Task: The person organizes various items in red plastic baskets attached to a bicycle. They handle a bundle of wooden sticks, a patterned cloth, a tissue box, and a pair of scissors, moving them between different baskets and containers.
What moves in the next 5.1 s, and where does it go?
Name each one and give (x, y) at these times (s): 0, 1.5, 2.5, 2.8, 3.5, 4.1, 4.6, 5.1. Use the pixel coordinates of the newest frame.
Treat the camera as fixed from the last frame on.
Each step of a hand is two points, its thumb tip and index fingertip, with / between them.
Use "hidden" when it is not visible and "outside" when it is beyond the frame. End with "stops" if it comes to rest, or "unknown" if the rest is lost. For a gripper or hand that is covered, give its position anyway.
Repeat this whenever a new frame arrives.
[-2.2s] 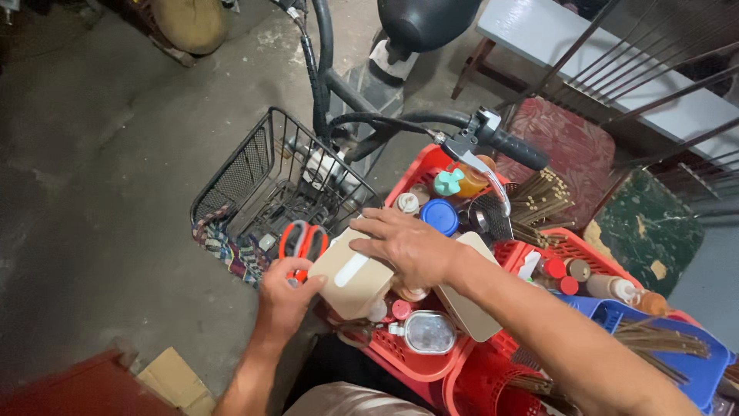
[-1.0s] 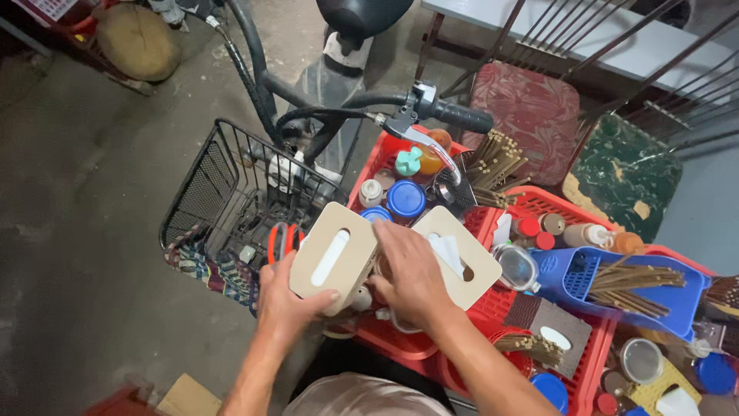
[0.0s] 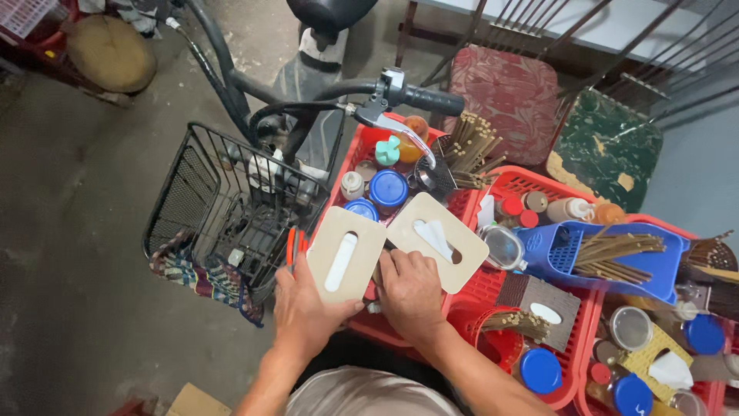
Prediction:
orange-handled scissors: (294, 247) (522, 364) (545, 344) (620, 378) (475, 358) (441, 346) (454, 322) (464, 304)
left hand: (359, 309)/(301, 257) (468, 233)/(437, 152) (489, 164)/(486, 143) (486, 172)/(481, 138) (428, 297)/(428, 270) (438, 334)/(447, 322) unknown
right hand: (382, 267)/(385, 266) (569, 374)/(556, 360) (597, 356)/(591, 351) (673, 411)/(667, 402) (478, 368)/(491, 357) (463, 362)/(479, 348) (471, 385)/(465, 369) (587, 396)/(610, 390)

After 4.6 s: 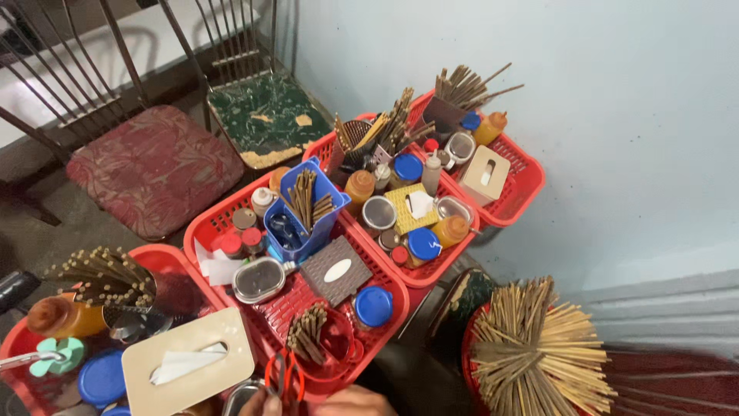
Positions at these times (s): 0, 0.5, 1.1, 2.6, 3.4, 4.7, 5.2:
orange-handled scissors: (297, 361) (303, 326) hidden hidden (310, 310) stops
orange sauce squeeze bottle: (450, 231) (450, 231) (450, 231) (450, 231) (450, 231) (532, 173) (536, 170)
right hand: (327, 415)/(315, 408) (407, 282)/(412, 260) (475, 226)/(473, 220) (457, 249)/(462, 217) (467, 243)/(467, 212) (533, 198)/(551, 180) (534, 190)/(554, 179)

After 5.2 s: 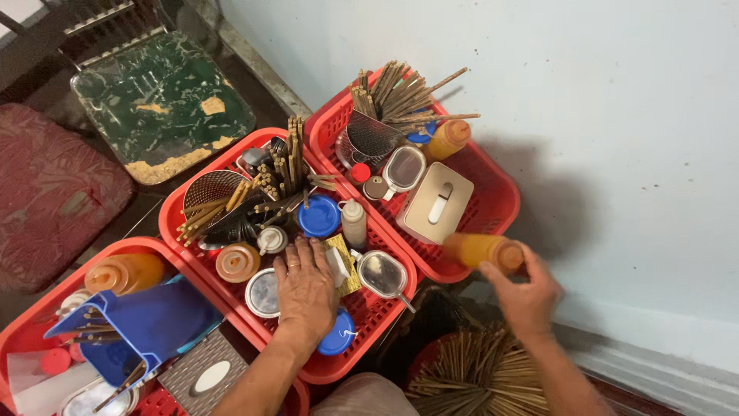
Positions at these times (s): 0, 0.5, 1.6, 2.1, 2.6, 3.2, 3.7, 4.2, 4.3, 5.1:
orange sauce squeeze bottle: (483, 252) (504, 205) (502, 212) stops
yellow woven tissue box: (338, 265) (338, 265) (357, 306) (454, 235) (448, 220) stops
clear jar with oval metal lid: (382, 274) (382, 274) (382, 274) (382, 274) (382, 274) (361, 283) (351, 283) (351, 283) (352, 283) (331, 280)
translucent white squeeze bottle: (353, 223) (353, 223) (353, 223) (353, 223) (353, 223) (353, 223) (352, 226) (347, 240) stops
perforated metal holder with light chopsticks and spoons: (219, 208) (219, 208) (219, 208) (219, 208) (219, 208) (219, 208) (219, 208) (219, 208) (219, 208) (233, 197)
left hand: (327, 288)/(313, 243) (345, 298)/(317, 246) (387, 356)/(376, 277) (342, 381)/(328, 329) (342, 355)/(333, 302) (328, 354)/(329, 304) (319, 357)/(314, 309) (221, 263)/(186, 227) (194, 210)/(171, 182) (186, 188)/(186, 194)
right hand: (483, 264)/(514, 247) (497, 212)/(527, 196) (382, 331)/(391, 289) (478, 247)/(474, 240) (425, 289)/(445, 267) (356, 306)/(362, 267) (343, 230)/(354, 210) (348, 254)/(362, 220) (354, 265)/(370, 231) (339, 336)/(363, 297)

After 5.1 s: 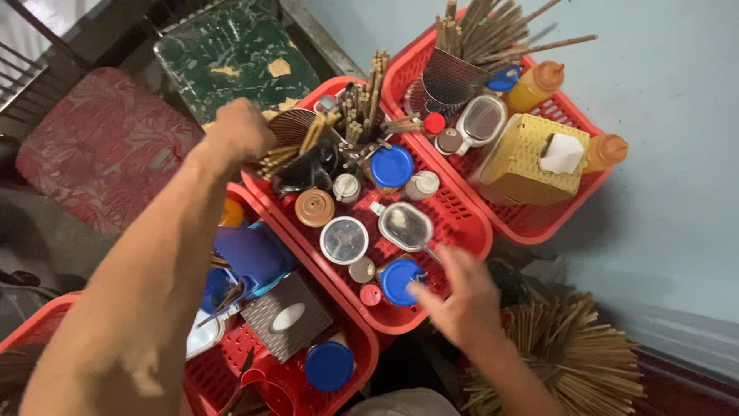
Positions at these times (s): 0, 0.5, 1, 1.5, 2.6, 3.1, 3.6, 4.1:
perforated metal holder with light chopsticks and spoons: (300, 148) (264, 120) (233, 178) (405, 310) (402, 291) (347, 371) (345, 393) hidden
jar with marked blue lid: (402, 281) (398, 283) (434, 304) (505, 304) (515, 314) (469, 234) (430, 216) (437, 213)
left hand: (258, 136)/(258, 142) (204, 111)/(200, 120) (146, 161)/(118, 191) (356, 285)/(335, 288) (363, 272)/(394, 264) (287, 373)/(297, 383) (289, 391)/(270, 412) unknown
right hand: (409, 283)/(436, 244) (384, 303)/(406, 253) (421, 327)/(448, 275) (483, 319)/(531, 277) (496, 331)/(547, 287) (454, 253)/(485, 207) (422, 239)/(438, 189) (401, 302)/(400, 263)

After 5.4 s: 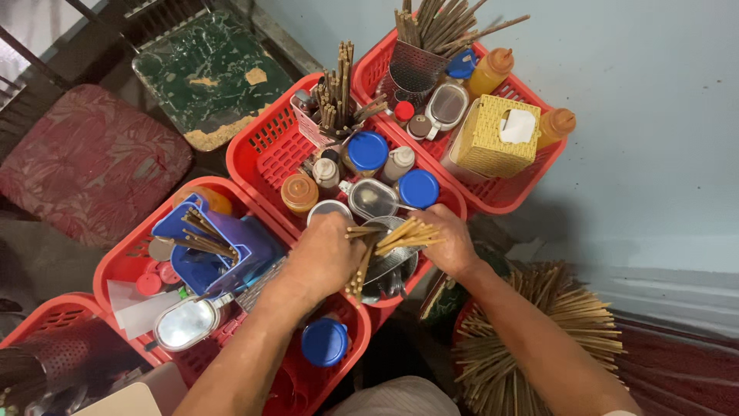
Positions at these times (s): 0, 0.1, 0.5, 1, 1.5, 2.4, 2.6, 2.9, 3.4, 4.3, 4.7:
perforated metal holder with light chopsticks and spoons: (385, 257) (387, 259) (395, 245) (382, 248) (410, 259) (382, 256) stops
small red-capped bottle with dark label: hidden hidden hidden hidden hidden (441, 226) (451, 232) (449, 237) (462, 226) (441, 252) (439, 242)
small black-capped bottle: (330, 158) (330, 158) (330, 158) (330, 158) (330, 158) (330, 158) hidden hidden hidden (319, 155) (317, 164)
left hand: (359, 250)/(354, 252) (370, 260)/(364, 261) (368, 249)/(357, 243) (356, 240)/(351, 234) (374, 257)/(373, 261) (326, 258)/(330, 244) (296, 188)/(308, 194) (300, 139)/(291, 131) (292, 158)/(288, 158) (318, 169)/(323, 162) (317, 176)/(316, 170)
right hand: (413, 235)/(412, 215) (411, 245)/(411, 213) (431, 223)/(420, 211) (419, 223)/(416, 208) (423, 241)/(423, 219) (454, 239)/(461, 223) (460, 241)/(470, 227) (456, 248)/(468, 238) (465, 241)/(478, 222) (445, 267)/(447, 243) (445, 258)/(453, 239)

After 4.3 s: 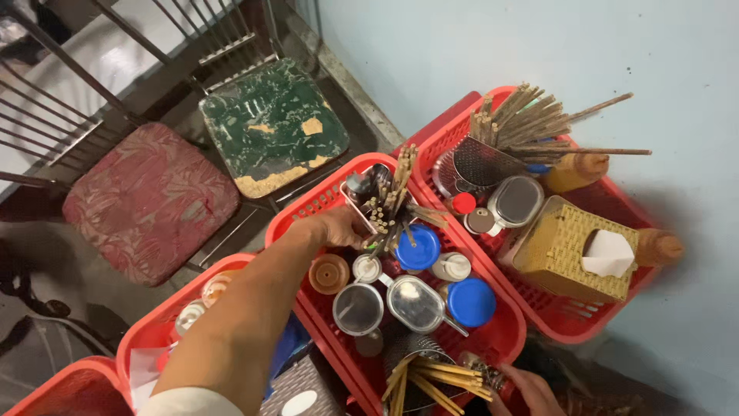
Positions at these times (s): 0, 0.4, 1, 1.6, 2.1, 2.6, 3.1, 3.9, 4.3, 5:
small red-capped bottle with dark label: (487, 374) (488, 375) (491, 378) (492, 380) (492, 388) (491, 388) (489, 387) (488, 389) (484, 390) (504, 348)
pink utensil holder with dark chopsticks and spoons: (379, 200) (379, 200) (379, 200) (386, 200) (380, 212) (385, 220) (388, 207) (381, 220) (378, 218) (387, 218)
small red-capped spice bottle: hidden hidden (298, 246) (303, 263) stops
small black-capped bottle: (364, 238) (360, 243) (338, 243) (309, 242) stops
left hand: (361, 249)/(368, 240) (359, 254)/(359, 245) (329, 242)/(322, 234) (415, 243)/(397, 185) (365, 223)/(389, 219) (368, 260)/(340, 176) (387, 207)/(381, 171) (369, 197)/(361, 124) (365, 227)/(313, 170) (369, 166)/(365, 125)
right hand: (490, 392)/(496, 358) (492, 393)/(506, 369) (492, 401)/(505, 371) (488, 398)/(505, 373) (484, 397)/(501, 378) (485, 399)/(500, 381) (482, 393)/(495, 376) (481, 396)/(492, 377) (480, 399)/(491, 382) (501, 362)/(520, 342)

